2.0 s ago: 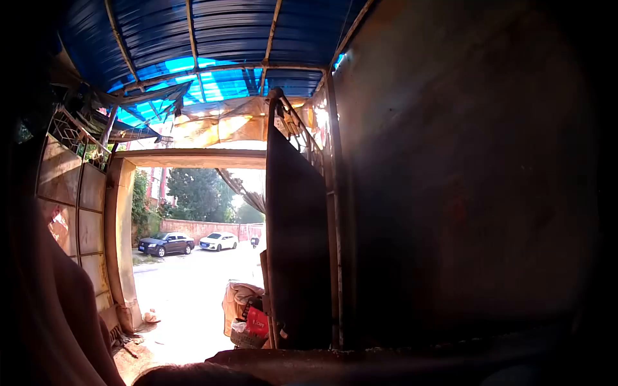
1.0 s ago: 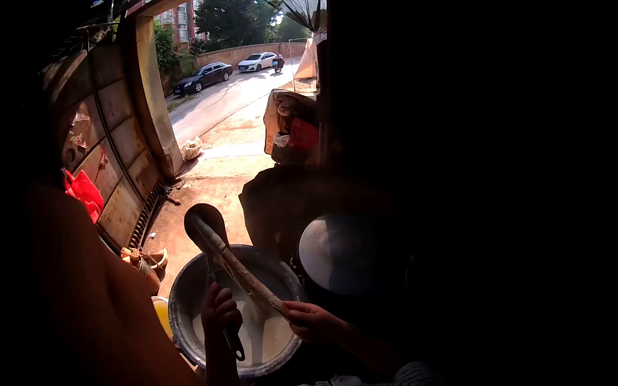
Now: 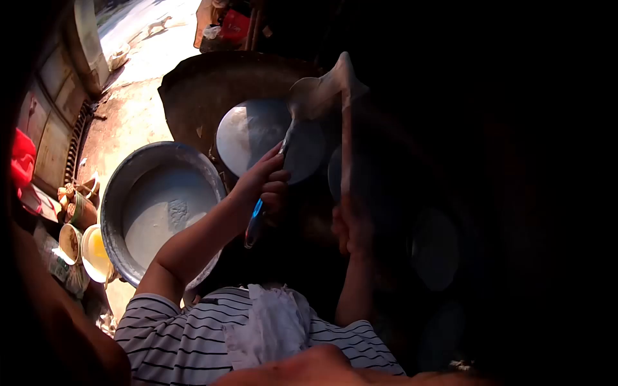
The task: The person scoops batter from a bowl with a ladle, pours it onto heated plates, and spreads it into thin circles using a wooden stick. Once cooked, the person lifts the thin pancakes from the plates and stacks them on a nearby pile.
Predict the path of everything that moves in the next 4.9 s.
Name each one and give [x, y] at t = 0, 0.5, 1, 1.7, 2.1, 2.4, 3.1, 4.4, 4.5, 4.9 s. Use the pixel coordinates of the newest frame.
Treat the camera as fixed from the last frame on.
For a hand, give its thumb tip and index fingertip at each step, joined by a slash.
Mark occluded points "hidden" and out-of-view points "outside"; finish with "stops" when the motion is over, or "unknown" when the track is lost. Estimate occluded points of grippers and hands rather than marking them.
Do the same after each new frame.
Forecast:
metal ladle: [289, 137] [415, 194] [405, 188] [390, 164] [379, 154] [382, 145] [368, 161] [355, 163] [352, 164] [346, 163]
wooden spreading stick: [347, 150] [403, 238] [399, 223] [412, 206] [405, 209] [404, 198] [389, 176] [374, 183] [375, 181] [377, 175]
left hand: [282, 154]/[290, 149] [407, 194]/[401, 199] [399, 193]/[402, 186] [374, 173]/[386, 163] [374, 168]/[375, 155] [369, 152]/[378, 151] [369, 179]/[363, 163] [360, 189]/[347, 170] [358, 188]/[345, 170] [348, 183]/[337, 167]
right hand: [342, 204]/[339, 196] [384, 255]/[391, 249] [386, 237]/[397, 232] [391, 231]/[397, 222] [391, 229]/[396, 219] [393, 225]/[396, 215] [392, 204]/[392, 197] [397, 206]/[393, 199] [401, 194]/[398, 187] [399, 205]/[394, 197]

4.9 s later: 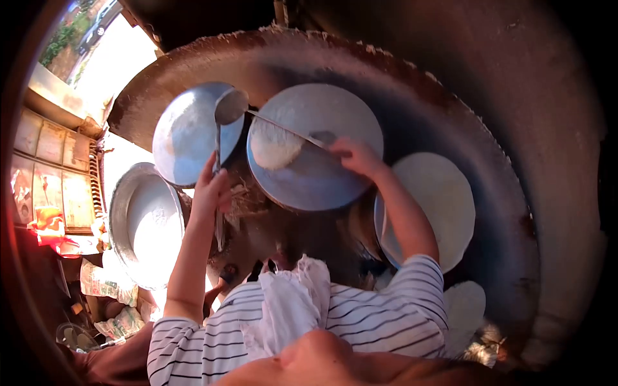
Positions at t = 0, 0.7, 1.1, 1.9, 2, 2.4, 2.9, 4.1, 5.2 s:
metal ladle: [218, 147] [235, 197] [159, 192] [158, 216] [166, 221] [190, 219] [268, 200] [237, 175] [114, 224]
wooden spreading stick: [297, 135] [311, 180] [249, 176] [306, 218] [309, 210] [338, 218] [353, 190] [343, 180] [310, 204]
left hand: [221, 173]/[214, 154] [234, 212]/[231, 191] [175, 184]/[170, 206] [183, 213]/[190, 187] [189, 219]/[195, 190] [210, 218]/[213, 186] [262, 206]/[265, 174] [242, 160]/[235, 169] [108, 218]/[110, 226]
right hand: [346, 169]/[333, 159] [356, 204]/[346, 195] [244, 197]/[248, 194] [296, 237]/[303, 227] [294, 228]/[301, 218] [331, 244]/[335, 233] [349, 225]/[355, 212] [354, 211]/[355, 199] [307, 248]/[313, 236]

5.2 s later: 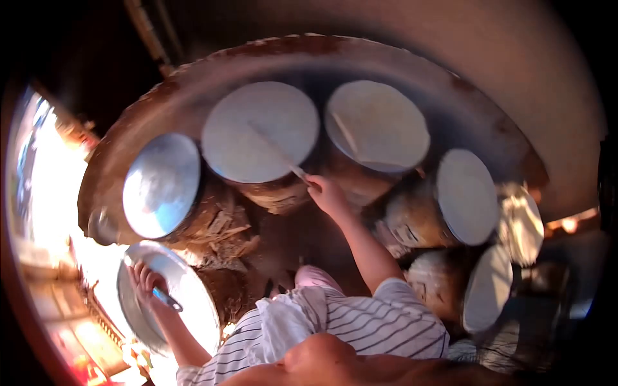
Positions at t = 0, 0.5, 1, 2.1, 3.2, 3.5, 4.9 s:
metal ladle: [127, 261] [181, 269] stops
wooden spreading stick: [285, 159] [421, 99] [416, 82] [511, 309] [524, 331] [544, 307] [538, 184]
thin round pancake: [378, 124] [378, 124] [380, 122] [479, 292] [498, 315] [513, 286] hidden
thin round pancake: [488, 289] [488, 289] [488, 289] hidden [504, 316] [519, 287] hidden
left hand: [120, 269]/[125, 276] [300, 190]/[296, 174] [356, 133]/[364, 128] [494, 264]/[506, 259] [532, 299]/[537, 295] [542, 257]/[545, 249] [549, 258]/[551, 249]
right hand: [307, 195]/[304, 184] [420, 142]/[426, 141] [427, 126]/[428, 125] [488, 324]/[487, 326] [495, 342]/[496, 342] [520, 316]/[522, 324] [499, 224]/[500, 216]

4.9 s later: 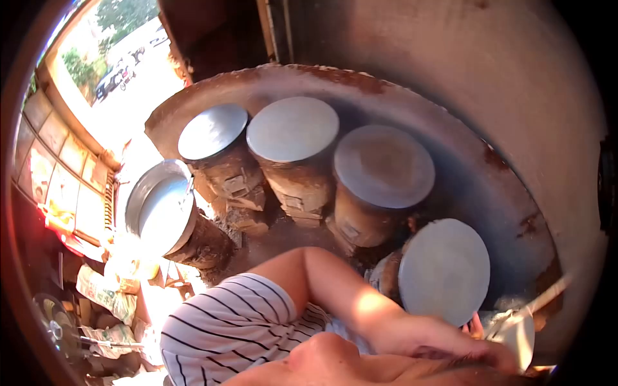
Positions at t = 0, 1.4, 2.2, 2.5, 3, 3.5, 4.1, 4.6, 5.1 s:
metal ladle: [189, 188] [160, 220] [150, 185] [86, 143] [124, 180] [176, 114] [226, 122] [213, 116] [198, 121]
wooden spreading stick: [543, 297] [176, 198] [162, 187] [107, 137] [145, 174] [195, 143] [235, 135] [237, 126] [232, 116]
left hand: [451, 364]/[481, 364] [159, 218]/[159, 218] [147, 184]/[146, 188] [84, 148]/[85, 155] [121, 185]/[122, 179] [169, 116]/[162, 124] [219, 126]/[224, 117] [205, 124]/[210, 113] [194, 126]/[197, 118]
right hand: [469, 326]/[474, 318] [188, 189]/[188, 190] [168, 190]/[167, 192] [120, 147]/[116, 146] [153, 183]/[152, 184] [200, 173]/[200, 160] [230, 149]/[236, 140] [233, 144]/[233, 138] [231, 134]/[230, 129]

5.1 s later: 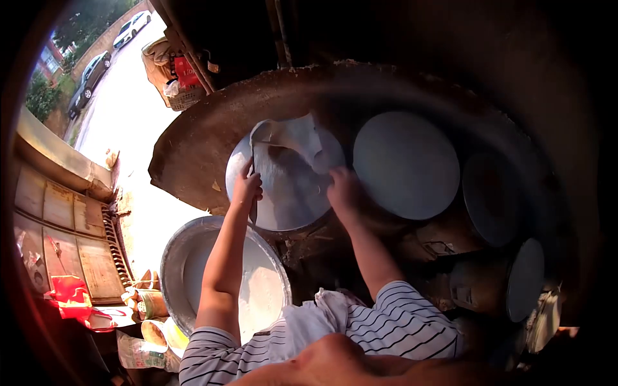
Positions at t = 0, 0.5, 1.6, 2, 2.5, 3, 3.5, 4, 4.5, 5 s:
metal ladle: [252, 162] [230, 194] [241, 199] [229, 215] [228, 219] [269, 241] [204, 243] [177, 281] [214, 251] [287, 194]
wooden spreading stick: [323, 154] [301, 160] [310, 160] [297, 166] [267, 160] [311, 177] [266, 230] [304, 234] [332, 207] [326, 176]
left hand: [257, 178]/[252, 160] [227, 204]/[225, 219] [252, 215]/[237, 199] [248, 223]/[228, 215] [254, 226]/[230, 223] [292, 252]/[271, 244] [213, 266]/[207, 241] [190, 302]/[183, 278] [227, 275]/[219, 249] [292, 221]/[283, 197]
right hand: [330, 186]/[326, 177] [315, 184]/[309, 176] [334, 160]/[326, 156] [320, 164]/[311, 162] [310, 157]/[299, 156] [349, 163]/[338, 162] [287, 245]/[282, 235] [300, 248]/[301, 236] [345, 226]/[341, 218] [352, 203]/[350, 191]

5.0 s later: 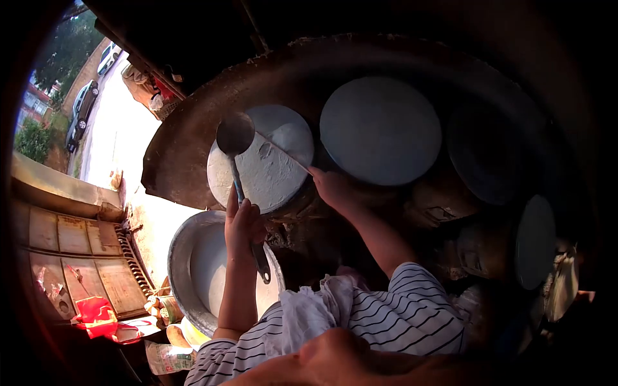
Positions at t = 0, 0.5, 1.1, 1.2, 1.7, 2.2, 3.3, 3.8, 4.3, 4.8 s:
metal ladle: [237, 179] [227, 157] [251, 180] [255, 183] [177, 189] [155, 222] [520, 182] [513, 149] [492, 125] [497, 126]
wooden spreading stick: [290, 156] [306, 166] [286, 186] [271, 175] [261, 183] [278, 169] [512, 216] [522, 186] [522, 181] [519, 164]
left hand: [243, 203]/[235, 182] [227, 167]/[227, 163] [260, 177]/[256, 179] [266, 179]/[263, 184] [175, 196]/[175, 217] [152, 222]/[151, 239] [520, 180]/[521, 182] [507, 157]/[512, 146] [487, 134]/[492, 122] [491, 126]/[488, 133]
right hand: [319, 178]/[317, 167] [327, 185]/[324, 175] [307, 211]/[304, 204] [292, 207]/[289, 198] [295, 216]/[293, 206] [311, 193]/[306, 180] [497, 229]/[507, 223] [503, 215]/[511, 203] [512, 207]/[517, 196] [512, 193]/[514, 182]

